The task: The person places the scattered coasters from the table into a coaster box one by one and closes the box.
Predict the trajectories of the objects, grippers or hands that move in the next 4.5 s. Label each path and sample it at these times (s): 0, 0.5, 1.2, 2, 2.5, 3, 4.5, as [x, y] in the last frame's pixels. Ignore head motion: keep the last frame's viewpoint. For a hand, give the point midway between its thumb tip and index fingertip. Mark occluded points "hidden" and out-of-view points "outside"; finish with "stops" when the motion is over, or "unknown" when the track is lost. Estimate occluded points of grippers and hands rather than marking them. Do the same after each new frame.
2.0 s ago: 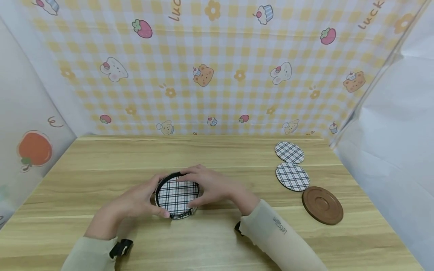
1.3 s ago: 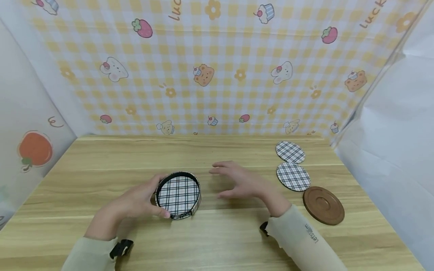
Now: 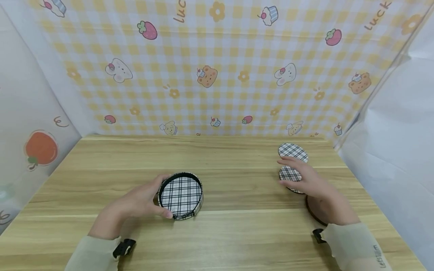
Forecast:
round black-and-white plaid coaster: [295, 178] [295, 178] [296, 180] [294, 179] [291, 181] [288, 181] [256, 173]
right hand: [277, 172] [291, 175] [291, 178] [288, 182] [286, 184] [284, 183] [253, 177]

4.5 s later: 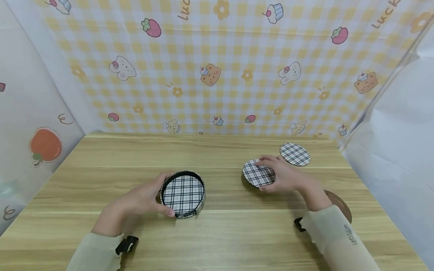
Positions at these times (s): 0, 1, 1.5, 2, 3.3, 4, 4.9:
round black-and-white plaid coaster: [259, 173] [227, 176] [212, 178] [196, 183] [179, 192] [182, 194] [183, 194]
right hand: [256, 176] [224, 180] [208, 183] [192, 189] [175, 197] [184, 192] [242, 164]

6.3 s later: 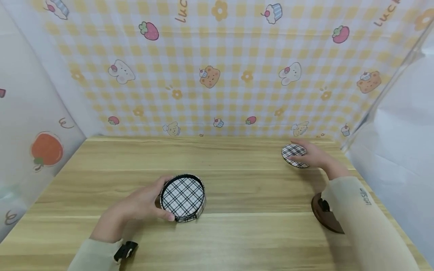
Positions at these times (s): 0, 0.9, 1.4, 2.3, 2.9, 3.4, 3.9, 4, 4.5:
round black-and-white plaid coaster: [297, 156] [296, 156] [295, 156] [293, 159] [286, 159] [276, 160] [262, 163] [259, 163] [244, 166]
right hand: [288, 149] [287, 155] [289, 159] [286, 161] [280, 160] [271, 162] [257, 166] [254, 167] [238, 171]

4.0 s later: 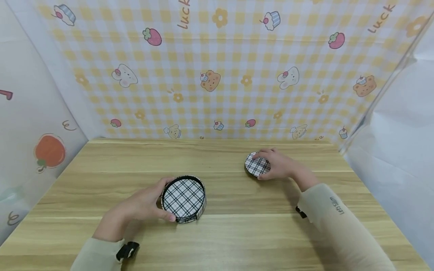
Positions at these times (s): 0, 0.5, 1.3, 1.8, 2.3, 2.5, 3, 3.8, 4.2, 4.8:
round black-and-white plaid coaster: [258, 164] [244, 167] [210, 181] [189, 191] [180, 196] [179, 196] [180, 197] stops
right hand: [253, 168] [238, 172] [204, 189] [184, 198] [175, 203] [174, 204] [176, 205] [217, 192] [242, 189] [289, 189]

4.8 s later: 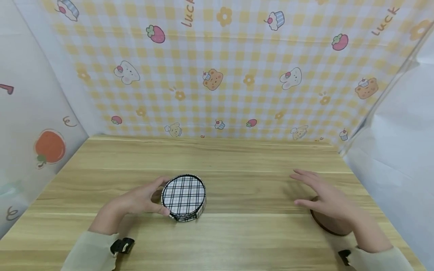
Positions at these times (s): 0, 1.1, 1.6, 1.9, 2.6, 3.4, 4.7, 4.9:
round brown wooden lid: [332, 215] [331, 215] [329, 213] [327, 211] [301, 202] [271, 193] [205, 185] [197, 188]
right hand: [289, 190] [322, 213] [321, 216] [319, 215] [294, 204] [264, 196] [199, 190] [190, 194]

